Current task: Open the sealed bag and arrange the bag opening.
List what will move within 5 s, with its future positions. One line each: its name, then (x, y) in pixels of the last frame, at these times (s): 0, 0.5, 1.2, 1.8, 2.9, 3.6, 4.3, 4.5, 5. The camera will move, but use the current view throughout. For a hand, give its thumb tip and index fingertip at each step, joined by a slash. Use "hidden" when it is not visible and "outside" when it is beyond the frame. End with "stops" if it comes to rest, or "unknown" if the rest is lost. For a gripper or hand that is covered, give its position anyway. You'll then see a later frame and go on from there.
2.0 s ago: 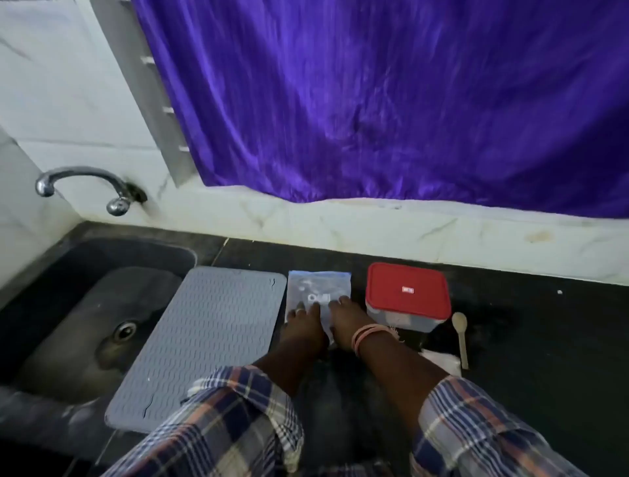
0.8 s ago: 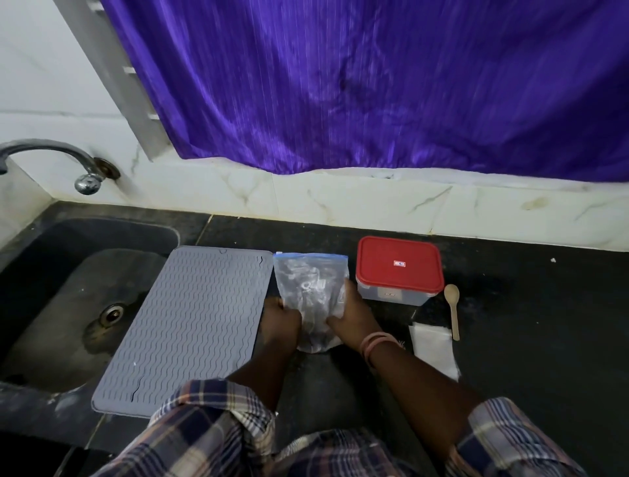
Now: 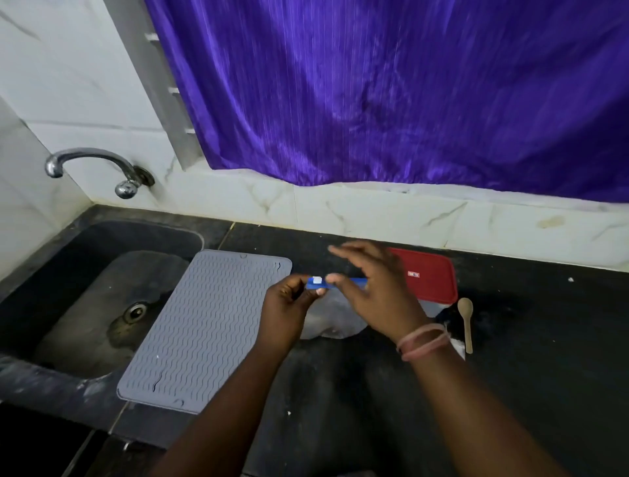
clear zip bag with blue seal, holding dark granules: (332, 311) (325, 331) (331, 323) (330, 316) (347, 322) (356, 330) (364, 327) (373, 332) (367, 335)
left hand: (318, 291)/(322, 285) (305, 296)/(317, 292) (295, 284)/(312, 281) (337, 302)/(334, 311) (323, 319)/(337, 309) (335, 286)/(344, 288) (337, 312)/(352, 307) (356, 301)/(350, 301) (342, 302)/(345, 308)
right hand: (333, 275)/(331, 247) (318, 291)/(315, 290) (361, 309)/(354, 303) (341, 311)/(338, 321) (372, 302)/(368, 299) (337, 314)/(341, 308) (385, 310)/(366, 305) (368, 296)/(365, 302) (361, 305)/(366, 307)

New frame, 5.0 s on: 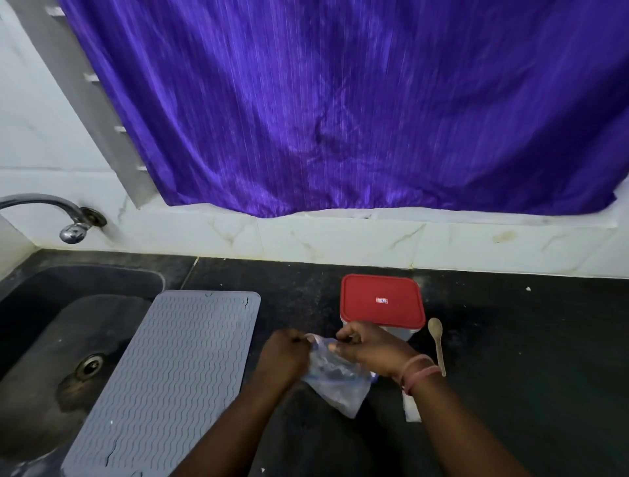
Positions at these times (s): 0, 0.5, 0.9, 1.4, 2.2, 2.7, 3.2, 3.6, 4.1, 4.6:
clear zip bag with blue seal, holding dark granules: (337, 375) (322, 348) (322, 338) (321, 359) (330, 363) (324, 357) (332, 358) (318, 362) (323, 368) (323, 363)
left hand: (310, 341)/(314, 346) (302, 350)/(313, 345) (302, 345)/(307, 334) (306, 336)/(310, 342) (323, 355)/(317, 361) (300, 344)/(309, 342) (319, 356)/(307, 351) (302, 348)/(311, 357) (314, 332)/(321, 351) (313, 351)/(315, 353)
right hand: (328, 344)/(334, 345) (347, 339)/(343, 339) (352, 336)/(341, 322) (325, 348)/(337, 328) (353, 359)/(342, 344) (346, 370)/(327, 363) (356, 335)/(344, 340) (323, 349)/(331, 349) (333, 332)/(319, 346) (340, 349)/(337, 360)

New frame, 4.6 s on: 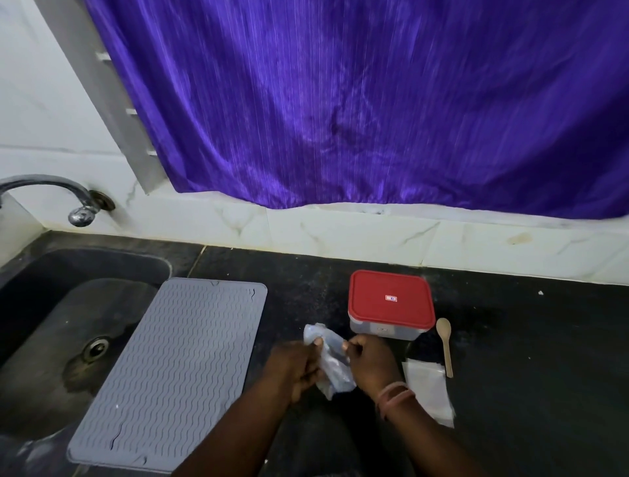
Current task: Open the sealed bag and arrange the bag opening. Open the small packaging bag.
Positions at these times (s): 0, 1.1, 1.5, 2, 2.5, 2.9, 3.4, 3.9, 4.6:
clear zip bag with blue seal, holding dark granules: (331, 360) (335, 348) (332, 355) (322, 348) (331, 354) (327, 353) (321, 343) (320, 338) (320, 338)
small clear packaging bag: (429, 389) (429, 389) (429, 389) (429, 389) (429, 389) (429, 389) (429, 389) (436, 398) (509, 410)
left hand: (321, 346)/(322, 349) (345, 339)/(316, 334) (313, 340)/(310, 351) (301, 320)/(315, 336) (314, 353)/(316, 340) (301, 336)/(304, 336) (309, 333)/(291, 316) (363, 369)/(378, 365) (406, 341)/(414, 363)
right hand: (348, 346)/(345, 357) (342, 321)/(343, 328) (347, 347)/(329, 348) (339, 323)/(334, 340) (349, 329)/(338, 335) (342, 355)/(347, 354) (341, 347)/(342, 341) (399, 391)/(419, 389) (440, 380)/(430, 375)

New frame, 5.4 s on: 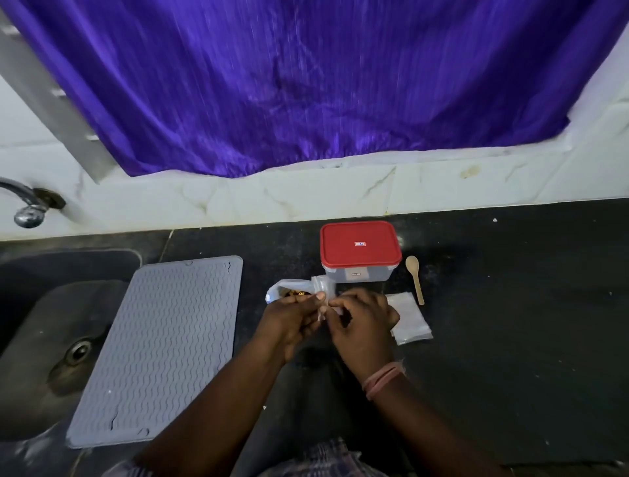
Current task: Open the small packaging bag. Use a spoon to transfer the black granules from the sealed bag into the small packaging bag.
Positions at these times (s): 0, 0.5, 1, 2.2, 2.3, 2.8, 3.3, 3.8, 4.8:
small clear packaging bag: (325, 298) (317, 313) (298, 298) (335, 289) (341, 289) (331, 282) (276, 315) (276, 328) (279, 330)
small wooden spoon: (416, 277) (416, 277) (416, 277) (414, 271) (414, 273) (413, 264) (312, 285) (304, 294) (304, 305)
left hand: (325, 296)/(325, 299) (327, 301)/(326, 305) (312, 298)/(315, 300) (313, 289)/(325, 291) (318, 290)/(327, 293) (304, 280)/(314, 281) (274, 297)/(278, 305) (280, 308)/(282, 299) (285, 313)/(286, 297)
right hand: (328, 311)/(331, 309) (326, 316)/(325, 326) (307, 309)/(307, 305) (414, 277)/(407, 281) (418, 284)/(418, 285) (415, 277)/(414, 276) (324, 289)/(322, 290) (311, 296)/(309, 295) (313, 305)/(315, 305)

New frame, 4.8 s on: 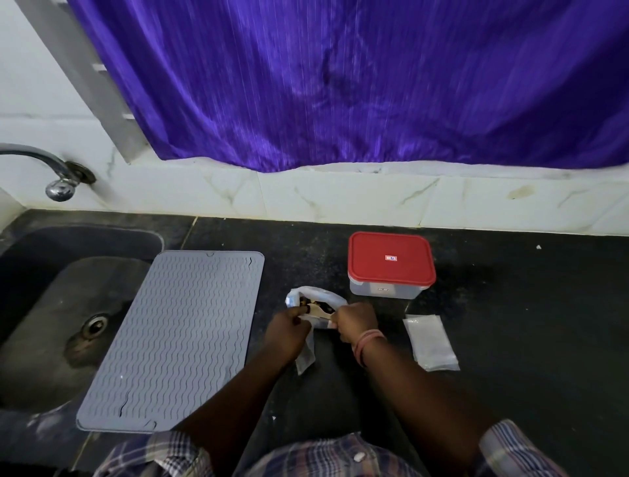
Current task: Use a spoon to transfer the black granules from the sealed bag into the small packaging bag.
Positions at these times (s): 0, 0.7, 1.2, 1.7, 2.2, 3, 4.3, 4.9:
small clear packaging bag: (306, 352) (292, 326) (302, 324) (298, 337) (300, 349) (300, 342) (302, 326) (295, 337)
small wooden spoon: (323, 314) (316, 311) (316, 317) (316, 306) (310, 302) (319, 307) (308, 318) (325, 305)
left hand: (305, 323)/(308, 305) (282, 309)/(285, 311) (294, 311)/(299, 303) (284, 318)/(291, 312) (293, 328)/(295, 309) (291, 322)/(296, 305) (292, 313)/(295, 308) (288, 315)/(291, 312)
right hand: (335, 317)/(336, 316) (337, 324)/(332, 324) (333, 316)/(325, 319) (331, 316)/(329, 318) (324, 316)/(319, 310) (335, 310)/(327, 314) (316, 326)/(311, 320) (339, 309)/(338, 313)

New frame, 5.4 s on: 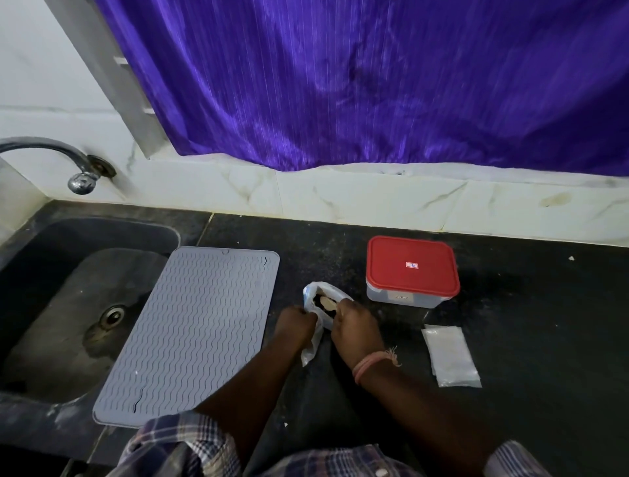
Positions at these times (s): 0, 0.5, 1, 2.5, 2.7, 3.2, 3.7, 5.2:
clear zip bag with blue seal, holding dark granules: (325, 303) (332, 301) (338, 305) (337, 322) stops
small clear packaging bag: (313, 344) (318, 339) (320, 339) (315, 336) (312, 338) (314, 322) (331, 310) (366, 306)
small wooden spoon: (331, 306) (335, 305) (340, 312) (326, 324) (345, 309) (335, 310) hidden hidden
left hand: (310, 318)/(311, 316) (317, 319)/(324, 307) (319, 319)/(324, 313) (305, 316)/(302, 309) (301, 315)/(299, 310) (300, 296)/(305, 295) (320, 275)/(322, 272) (350, 282)/(357, 282)
right hand: (339, 313)/(337, 314) (340, 311)/(340, 307) (360, 321)/(350, 322) (334, 338)/(329, 330) (356, 322)/(355, 320) (340, 320)/(343, 301) (345, 297)/(339, 298) (385, 284)/(379, 284)

